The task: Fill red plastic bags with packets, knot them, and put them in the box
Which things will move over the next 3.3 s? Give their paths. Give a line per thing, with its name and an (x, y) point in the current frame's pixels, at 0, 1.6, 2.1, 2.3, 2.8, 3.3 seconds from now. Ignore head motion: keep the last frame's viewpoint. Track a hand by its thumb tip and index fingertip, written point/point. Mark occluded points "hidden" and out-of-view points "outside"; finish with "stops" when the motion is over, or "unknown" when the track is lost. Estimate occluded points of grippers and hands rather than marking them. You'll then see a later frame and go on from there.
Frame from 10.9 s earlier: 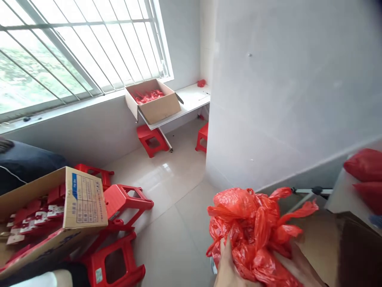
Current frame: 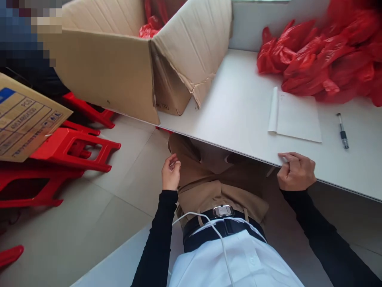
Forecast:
red plastic bag with packets: hidden (282, 11) (279, 27) (289, 4) (233, 66) (235, 72)
right hand: (290, 163)/(280, 154) (284, 61)/(286, 55) (274, 29)/(279, 31) outside (236, 80)/(233, 91) (240, 84)/(235, 78)

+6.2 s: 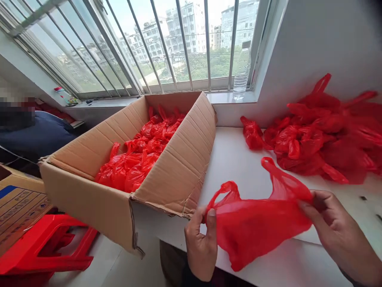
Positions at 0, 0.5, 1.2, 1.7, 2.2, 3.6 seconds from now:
red plastic bag with packets: (257, 223) (276, 209) (250, 215) (252, 219) (272, 232) (258, 234)
left hand: (216, 213)/(220, 215) (221, 205)/(220, 192) (237, 225)/(226, 210) (235, 212)/(230, 202) (239, 211)/(235, 209) (224, 209)/(224, 209)
right hand: (296, 204)/(298, 197) (328, 199)/(325, 195) (272, 218)/(259, 218) (256, 204)/(255, 212) (289, 229)/(285, 232) (258, 219)/(252, 213)

